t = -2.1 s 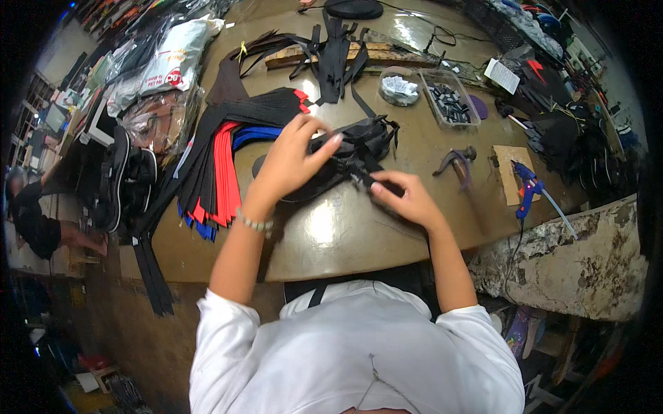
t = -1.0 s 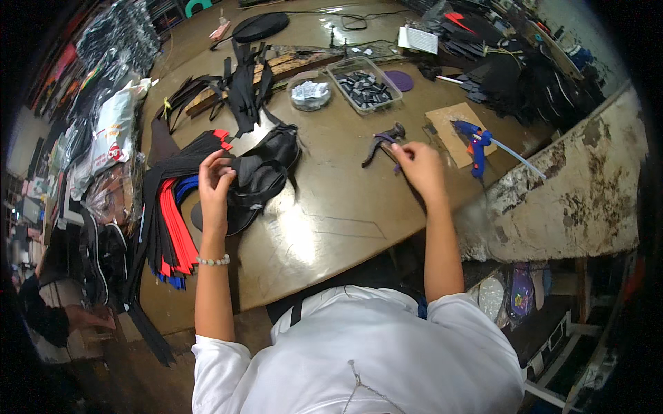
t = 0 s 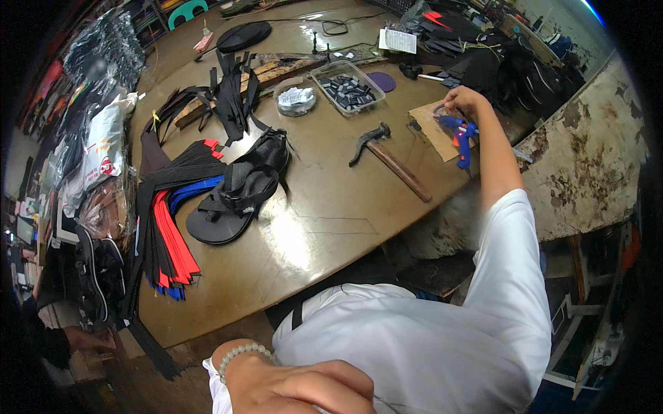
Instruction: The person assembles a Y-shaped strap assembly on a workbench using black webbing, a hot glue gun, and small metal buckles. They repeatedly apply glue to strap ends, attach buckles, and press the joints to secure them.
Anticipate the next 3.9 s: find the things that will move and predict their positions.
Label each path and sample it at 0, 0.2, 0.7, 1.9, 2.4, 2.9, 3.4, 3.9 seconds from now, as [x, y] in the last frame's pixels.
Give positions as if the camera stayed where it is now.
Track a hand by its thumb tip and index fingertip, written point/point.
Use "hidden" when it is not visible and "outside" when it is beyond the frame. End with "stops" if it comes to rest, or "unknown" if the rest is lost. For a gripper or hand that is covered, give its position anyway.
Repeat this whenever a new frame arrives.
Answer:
black sandal: [240, 188] [240, 188] [247, 186] [95, 270] [98, 268] [81, 284] stops
left hand: outside [285, 343]/[276, 268] [279, 188]/[251, 129] [93, 262]/[74, 246] [103, 260]/[80, 243] [96, 266]/[70, 262] [260, 274]/[259, 265] [255, 271]/[255, 265]
right hand: [446, 107]/[443, 106] [444, 103]/[442, 99] [451, 95]/[452, 93] [471, 97]/[471, 93] [460, 90]/[461, 89] [451, 91]/[455, 93] [438, 96]/[442, 95] [444, 101]/[442, 98]

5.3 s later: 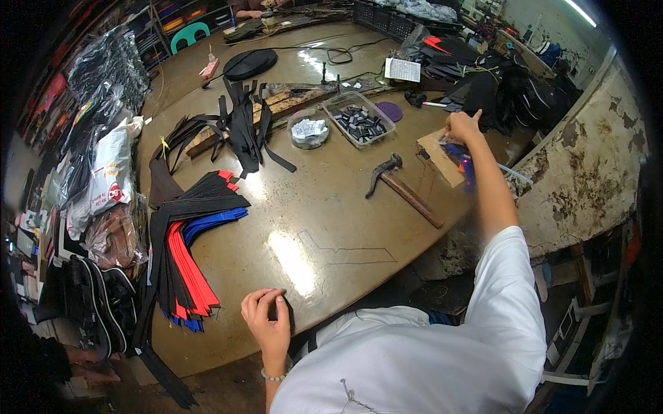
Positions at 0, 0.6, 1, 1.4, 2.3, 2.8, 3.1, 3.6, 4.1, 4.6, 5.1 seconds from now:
purple-handled cutters: [443, 139] hidden hidden hidden hidden hidden [346, 86] hidden hidden hidden hidden
long narrow black strap: [264, 140] [264, 140] [264, 140] [264, 140] [264, 140] [264, 140] [264, 140] [264, 140] [264, 140] [272, 140] [296, 161]
left hand: [279, 300]/[281, 295] [287, 295]/[287, 290] [291, 293]/[288, 287] [291, 290]/[288, 283] [200, 308]/[180, 302] [281, 306]/[277, 294] [305, 357]/[310, 342] outside/[393, 389] [475, 369]/[480, 337] [481, 409]/[488, 358] outside
right hand: [449, 137]/[450, 134] [458, 130]/[458, 127] [456, 119]/[457, 118] [457, 120]/[455, 116] [452, 114]/[453, 112] [449, 96]/[447, 92] [358, 86]/[357, 83] [356, 56]/[362, 50] [287, 156]/[292, 153] [294, 162]/[294, 159] [330, 213]/[335, 203]

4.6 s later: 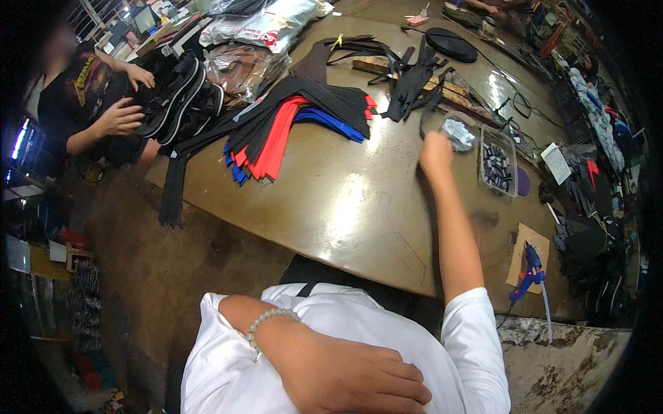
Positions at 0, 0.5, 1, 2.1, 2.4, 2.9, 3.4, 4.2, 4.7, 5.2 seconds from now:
long narrow black strap: [426, 114] [433, 145] [435, 164] [410, 189] [401, 198] [374, 199] [371, 193] [376, 191] [377, 191] [375, 185]
blue hot glue gun: [531, 271] [531, 271] [531, 271] [531, 271] [531, 271] [531, 271] [531, 271] [410, 216] [410, 199] [519, 195]
left hand: outside [183, 408]/outside [243, 409]/[310, 379] [357, 240]/[355, 245] [356, 244]/[354, 248] [347, 261]/[343, 254] [344, 275]/[348, 255] [343, 276]/[347, 258] [344, 275]/[347, 258] [341, 268]/[343, 249]
right hand: [427, 144]/[428, 143] [417, 205]/[426, 202] [435, 226]/[435, 222] [362, 242]/[363, 244] [360, 246]/[356, 244] [389, 136]/[395, 139] [475, 220]/[475, 223] [404, 228]/[423, 206] [402, 209]/[418, 190] [507, 206]/[518, 198]

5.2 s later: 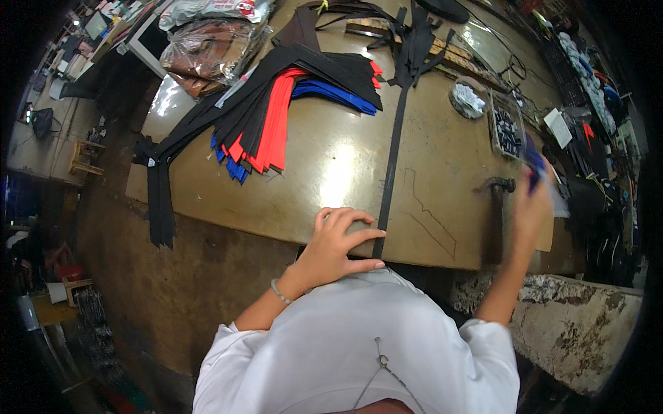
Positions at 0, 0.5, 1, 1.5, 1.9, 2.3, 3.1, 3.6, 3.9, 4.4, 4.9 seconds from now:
blue hot glue gun: [535, 164] [551, 219] [547, 224] [547, 224] [547, 224] [547, 224] [547, 224] [550, 222] [554, 220] [545, 189] [440, 167]
wide black V-shaped strap: [295, 56] [296, 55] [415, 143] [386, 181] [391, 177] stops
left hand: [374, 257]/[373, 236] [285, 69]/[276, 53] [393, 173]/[393, 132] [372, 183]/[366, 173] [377, 186]/[374, 169] [380, 260]/[385, 243] [379, 263]/[383, 245] [366, 194]/[383, 181] [365, 194]/[385, 179] [371, 190]/[377, 177] [373, 189]/[380, 176]
right hand: [525, 175]/[533, 167] [532, 231]/[534, 243] [420, 158]/[427, 136] [396, 183]/[399, 174] [398, 181]/[401, 173] [399, 179]/[400, 170] [398, 189]/[396, 174] [548, 218]/[538, 233] [549, 219]/[552, 229] [532, 196]/[544, 195] [426, 179]/[445, 157]

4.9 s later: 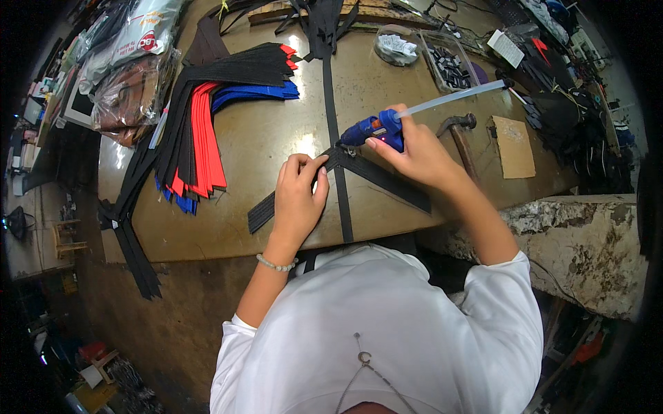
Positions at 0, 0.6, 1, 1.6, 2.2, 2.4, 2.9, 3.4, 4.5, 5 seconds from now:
blue hot glue gun: [377, 129] [402, 169] [525, 156] stops
wide black V-shaped strap: [336, 157] [337, 155] [336, 157] [336, 157] [336, 167] stops
small black label tag: hidden hidden hidden hidden [464, 60] [373, 156] [332, 170] stops
left hand: [322, 172]/[324, 158] [322, 171]/[323, 157] [321, 174]/[322, 160] [320, 173]/[321, 160] [319, 187]/[320, 174] [325, 193]/[322, 179] [329, 172]/[322, 178] [330, 171]/[319, 167] [331, 174]/[328, 167] [338, 174]/[333, 157]
right hand: [371, 145]/[386, 115] [411, 176]/[413, 149] [517, 162]/[519, 175] [444, 77]/[447, 73] [465, 68]/[458, 54] [400, 150]/[371, 132] [362, 174]/[361, 160] [362, 199]/[356, 184] [334, 156]/[339, 153] [350, 137]/[353, 133]

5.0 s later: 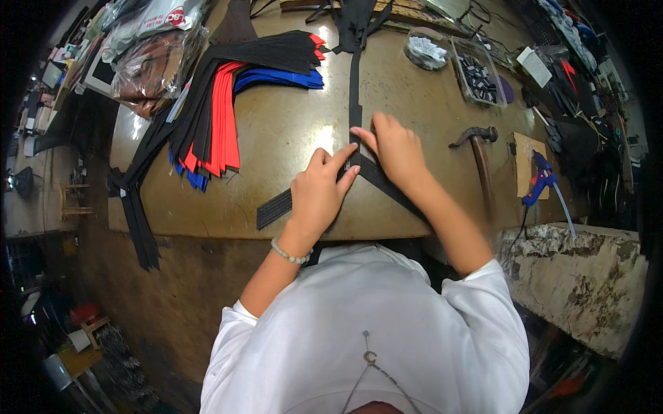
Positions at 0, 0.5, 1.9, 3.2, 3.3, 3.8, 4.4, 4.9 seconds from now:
long narrow black strap: [354, 140] [355, 142] [371, 103] [360, 188] [363, 190] [368, 196] [363, 191] [361, 196]
blue hot glue gun: [542, 178] [542, 178] [542, 178] [542, 178] [542, 178] [543, 176] [417, 155] [407, 184]
wide black V-shaped strap: [357, 162] [356, 165] [365, 141] [357, 171] [360, 173] [362, 167] stops
left hand: [353, 170]/[351, 151] [340, 171]/[343, 156] [356, 169]/[356, 173] [345, 176]/[351, 165] [344, 178]/[354, 166] [356, 175]/[357, 157] [344, 179]/[348, 165] [345, 180]/[349, 167]
right hand: [370, 134]/[374, 130] [397, 181]/[391, 159] [403, 152]/[387, 153] [366, 205]/[358, 190] [366, 216]/[356, 203] [537, 178]/[550, 188] [408, 167]/[423, 147] [401, 197]/[413, 173]

